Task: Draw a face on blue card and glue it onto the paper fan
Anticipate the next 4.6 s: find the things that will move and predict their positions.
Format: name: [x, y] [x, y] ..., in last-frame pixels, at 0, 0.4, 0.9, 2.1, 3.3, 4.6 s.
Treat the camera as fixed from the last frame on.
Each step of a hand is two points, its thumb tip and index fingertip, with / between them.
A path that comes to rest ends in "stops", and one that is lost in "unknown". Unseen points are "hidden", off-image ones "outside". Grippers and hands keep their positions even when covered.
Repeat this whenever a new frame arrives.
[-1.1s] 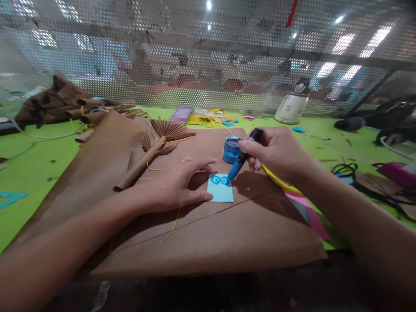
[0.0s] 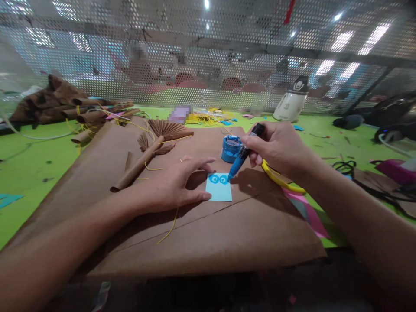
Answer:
black marker pen with blue paint-covered tip: [244, 152] [244, 153] [243, 153] [241, 150] [244, 150] [262, 123]
right hand: [237, 141]/[255, 151] [237, 142]/[253, 152] [237, 142]/[250, 153] [239, 140]/[246, 150] [240, 138]/[252, 150] [266, 108]/[270, 120]

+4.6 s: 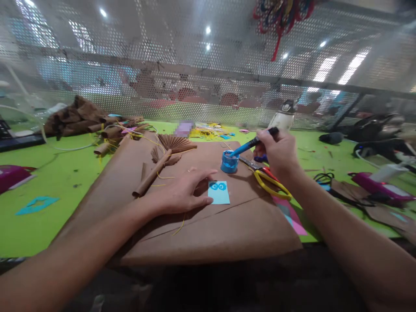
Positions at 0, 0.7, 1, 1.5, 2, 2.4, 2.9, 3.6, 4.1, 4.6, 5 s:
black marker pen with blue paint-covered tip: [254, 142] [245, 144] [241, 145] [238, 147] [253, 139] [239, 164] [232, 170] stops
right hand: [256, 131]/[259, 140] [246, 134]/[249, 144] [242, 135]/[245, 144] [232, 142]/[240, 148] [256, 129]/[259, 136] [238, 151]/[244, 160] [228, 159]/[236, 171] stops

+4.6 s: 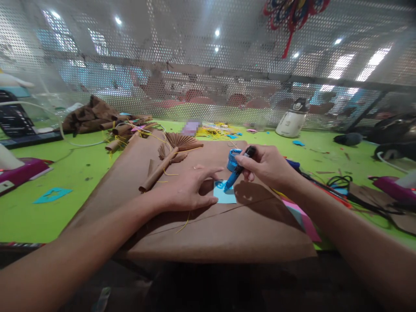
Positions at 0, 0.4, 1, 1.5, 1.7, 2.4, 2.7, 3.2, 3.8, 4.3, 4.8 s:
black marker pen with blue paint-covered tip: [239, 169] [238, 169] [240, 169] [246, 164] [270, 136] [245, 151] [249, 148] [263, 139] [249, 151] [269, 135] [245, 164]
right hand: [234, 158]/[244, 168] [235, 158]/[244, 169] [237, 161]/[239, 164] [245, 159]/[246, 160] [275, 127]/[277, 129] [241, 145]/[247, 150] [246, 141]/[252, 148] [266, 129]/[269, 135] [243, 144]/[250, 150] [275, 123]/[278, 130] [243, 151]/[251, 159]

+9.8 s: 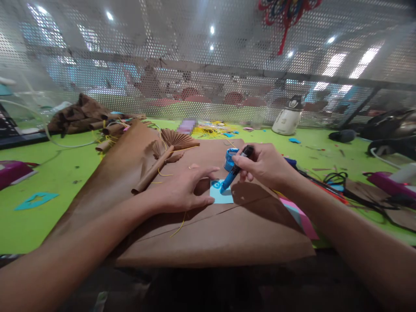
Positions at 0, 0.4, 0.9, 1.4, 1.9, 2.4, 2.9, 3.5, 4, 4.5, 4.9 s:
black marker pen with blue paint-covered tip: [236, 170] [235, 169] [237, 170] [237, 169] [237, 168] [237, 169] [243, 162] [249, 149] [248, 157] [237, 172] [236, 175]
right hand: [233, 158]/[240, 168] [232, 158]/[240, 169] [232, 160]/[237, 166] [232, 160]/[237, 167] [232, 160]/[237, 167] [234, 160]/[237, 167] [239, 152]/[244, 156] [250, 136]/[254, 141] [247, 145]/[251, 146] [235, 167]/[234, 168] [236, 171]/[234, 169]

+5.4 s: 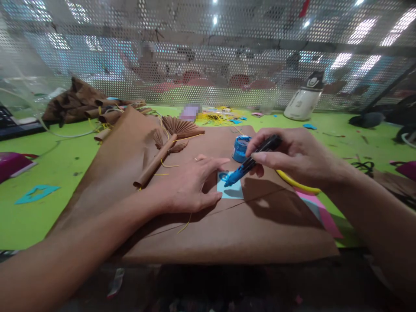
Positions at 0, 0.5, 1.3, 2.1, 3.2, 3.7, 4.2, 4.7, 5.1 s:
black marker pen with blue paint-covered tip: [251, 162] [281, 117] [254, 132] [262, 152] [255, 170] stops
left hand: [223, 195]/[235, 169] [216, 194]/[229, 164] [217, 194]/[230, 157] [220, 195]/[232, 162] [222, 195]/[238, 167] [222, 196]/[235, 164] [221, 196]/[233, 164] [221, 195]/[237, 167] [220, 194]/[237, 169]
right hand: [251, 159]/[248, 158] [285, 108]/[289, 109] [247, 123]/[254, 134] [268, 134]/[264, 144] [257, 160]/[257, 166] [256, 162]/[258, 167] stops

